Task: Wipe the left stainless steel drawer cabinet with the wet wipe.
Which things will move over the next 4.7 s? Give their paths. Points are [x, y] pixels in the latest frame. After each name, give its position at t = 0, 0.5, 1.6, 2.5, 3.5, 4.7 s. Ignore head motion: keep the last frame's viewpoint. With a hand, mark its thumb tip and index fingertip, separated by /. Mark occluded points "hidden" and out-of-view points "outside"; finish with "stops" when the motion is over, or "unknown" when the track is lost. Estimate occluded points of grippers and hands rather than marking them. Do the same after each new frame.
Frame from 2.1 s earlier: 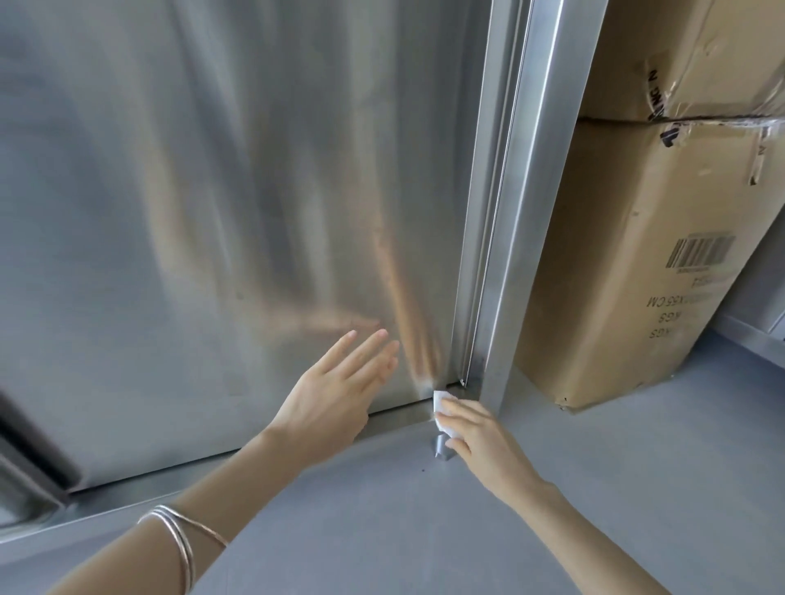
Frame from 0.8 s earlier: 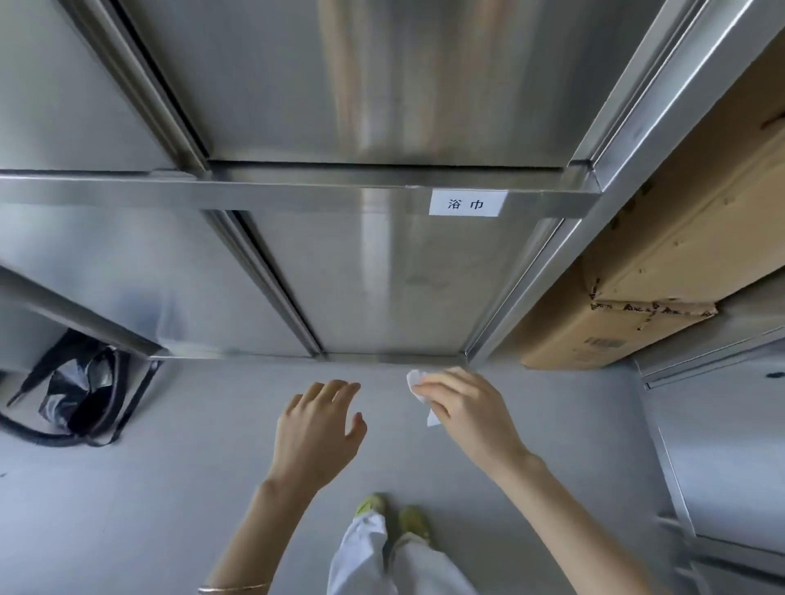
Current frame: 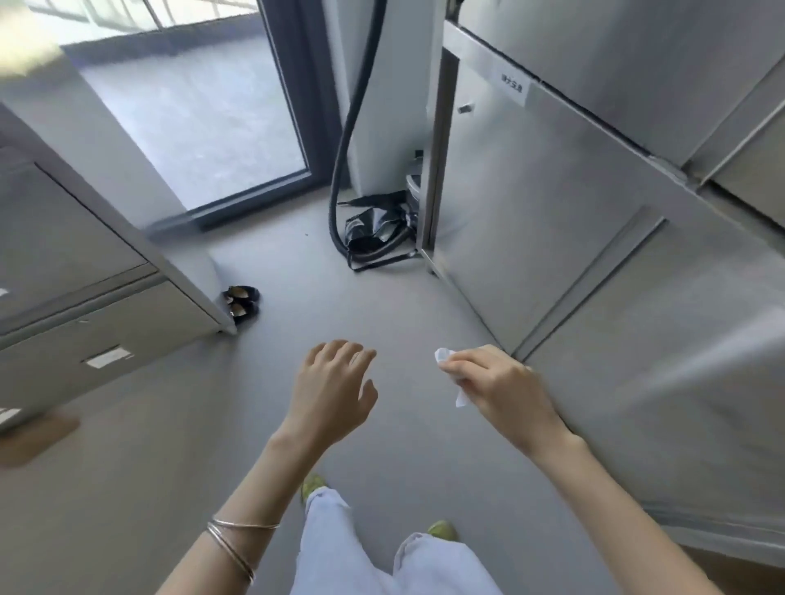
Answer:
white wet wipe: [448, 366] [155, 299] outside hidden outside hidden
left hand: [362, 390]/[366, 362] [57, 344]/[66, 318] outside unknown
right hand: [454, 376]/[443, 367] [182, 316]/[145, 308] outside unknown

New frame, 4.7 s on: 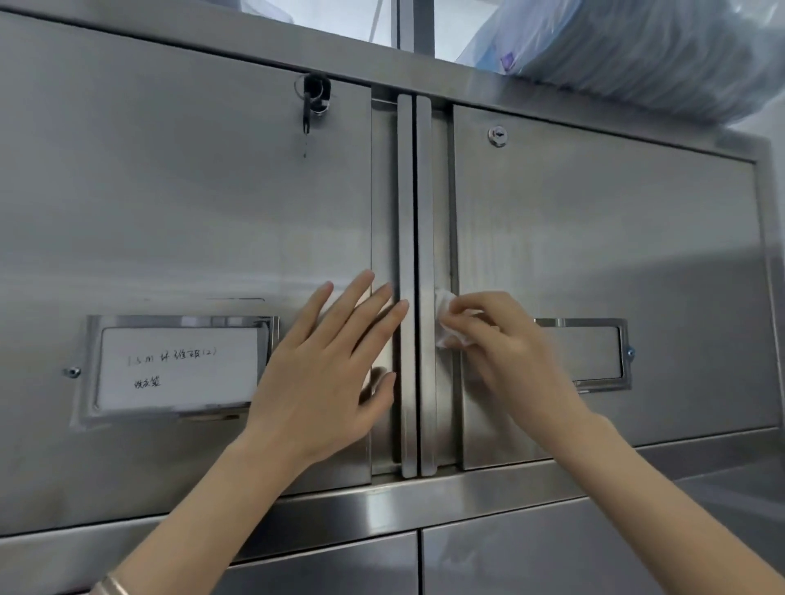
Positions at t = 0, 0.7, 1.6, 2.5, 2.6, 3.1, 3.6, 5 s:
white wet wipe: [446, 317] [441, 196] [440, 121] [441, 132] [441, 147] [443, 281] [447, 373] [450, 405]
left hand: [387, 366]/[393, 301] [391, 366]/[392, 301] [385, 364]/[392, 299] [377, 364]/[389, 301] [374, 373]/[386, 309] [367, 408]/[357, 335] [365, 411]/[355, 338] [348, 384]/[370, 322]
right hand: [460, 336]/[451, 321] [446, 208]/[441, 209] [443, 152]/[436, 141] [399, 193]/[431, 142] [405, 215]/[432, 160] [415, 351]/[434, 296] [425, 446]/[442, 383] [469, 393]/[466, 392]

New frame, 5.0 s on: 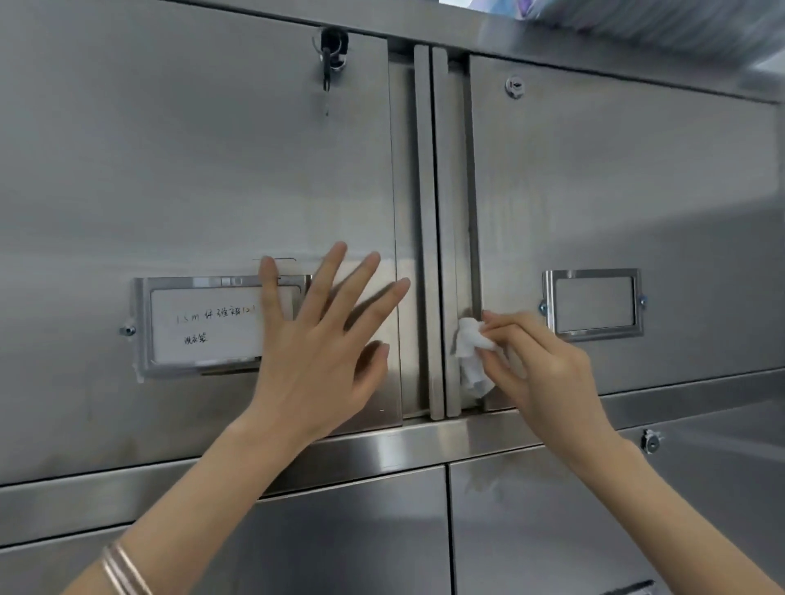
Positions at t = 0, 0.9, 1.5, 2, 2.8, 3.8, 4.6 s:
white wet wipe: [472, 353] [401, 283] [399, 153] [394, 96] [402, 299] [411, 402] [391, 486]
left hand: [376, 336]/[394, 277] [355, 329]/[348, 265] [358, 278]/[347, 215] [343, 256]/[322, 189] [354, 335]/[341, 265] [357, 477]/[349, 403] [303, 553]/[305, 460]
right hand: [490, 342]/[488, 341] [412, 308]/[414, 264] [385, 198]/[401, 151] [369, 141]/[397, 89] [374, 344]/[405, 287] [433, 394]/[425, 397] [419, 485]/[410, 478]

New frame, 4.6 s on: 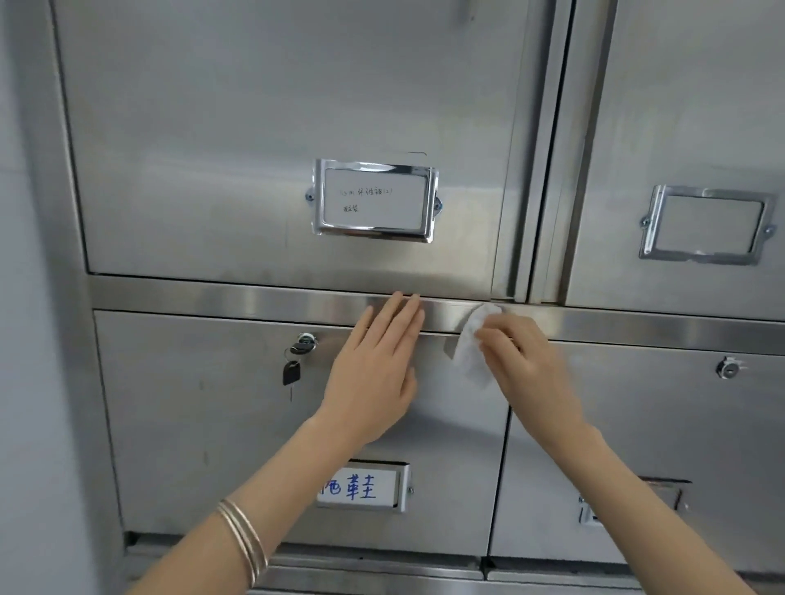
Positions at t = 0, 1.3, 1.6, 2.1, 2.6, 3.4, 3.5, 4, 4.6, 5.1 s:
white wet wipe: [473, 341] [218, 571] [143, 563] [127, 555] [140, 547] [360, 572] [389, 573] [459, 576] [495, 586] [491, 589]
left hand: [406, 366]/[414, 309] outside/[142, 568] outside/[130, 572] outside/[112, 563] outside/[127, 567] outside/[196, 567] outside/[221, 559] [338, 545]/[366, 503] [399, 538]/[423, 497] [495, 516]/[528, 483]
right hand: [495, 345]/[489, 337] [233, 558]/[234, 546] [167, 544]/[161, 539] [146, 550]/[144, 537] [151, 551]/[151, 545] [370, 566]/[368, 557] [399, 569]/[398, 560] [467, 578]/[466, 569] [515, 587]/[509, 582] [503, 575]/[503, 565]

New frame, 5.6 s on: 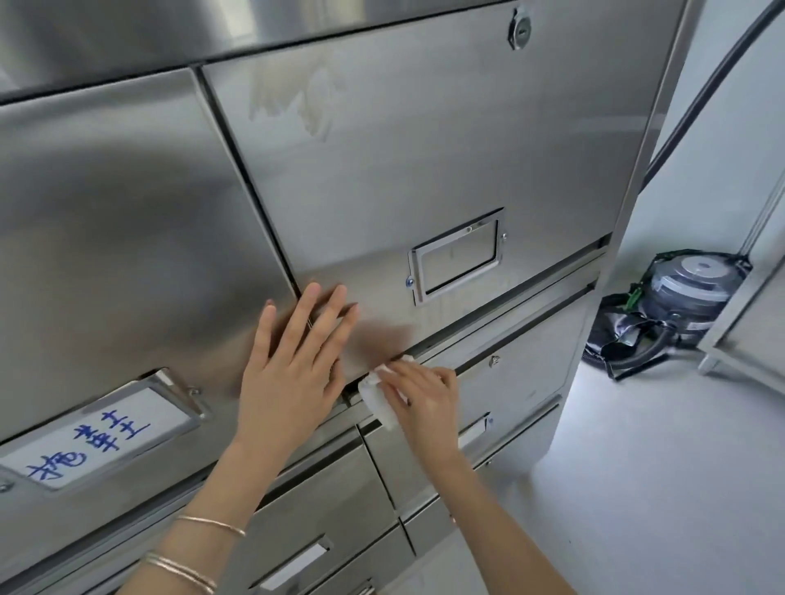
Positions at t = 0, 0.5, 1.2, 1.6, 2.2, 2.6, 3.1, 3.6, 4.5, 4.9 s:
white wet wipe: [375, 396] [372, 396] [514, 305] [560, 278] [566, 281] [579, 281] [554, 316] [559, 303] [500, 347] [494, 343]
left hand: [334, 347]/[348, 295] [334, 355]/[349, 297] [449, 306]/[465, 260] [475, 293]/[482, 251] [486, 292]/[486, 250] [489, 310]/[489, 264] [490, 350]/[480, 315] [488, 344]/[480, 318] [414, 399]/[401, 383] [409, 409]/[394, 383]
right hand: [383, 378]/[381, 372] [382, 375]/[382, 369] [520, 292]/[522, 286] [566, 266]/[569, 259] [573, 265]/[572, 261] [586, 269]/[586, 261] [567, 308]/[561, 301] [569, 296]/[568, 292] [507, 339]/[505, 338] [514, 337]/[508, 334]

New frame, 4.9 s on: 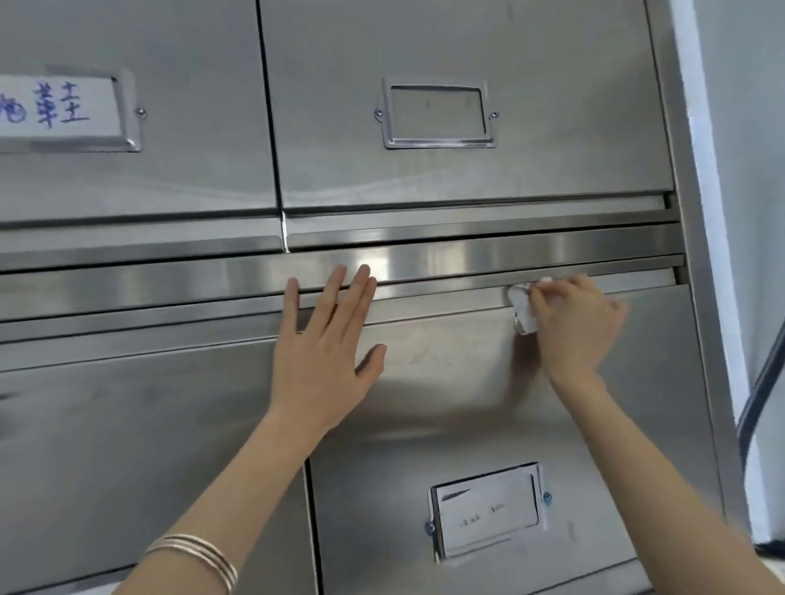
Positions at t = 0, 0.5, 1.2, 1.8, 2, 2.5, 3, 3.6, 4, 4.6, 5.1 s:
white wet wipe: [522, 307] [334, 336] [339, 336] [233, 355] [196, 362] [222, 358] [112, 372] [33, 378] outside outside outside
left hand: [375, 340]/[357, 279] [301, 371]/[259, 297] [301, 371]/[253, 295] [204, 384]/[148, 314] [201, 388]/[138, 321] [189, 394]/[138, 322] [11, 435]/outside outside outside outside outside
right hand: [548, 288]/[542, 292] [351, 310]/[351, 315] [351, 311]/[349, 315] [235, 313]/[240, 321] [214, 316]/[220, 331] [233, 322]/[235, 328] [112, 344]/[123, 349] [58, 367]/[24, 360] outside outside outside

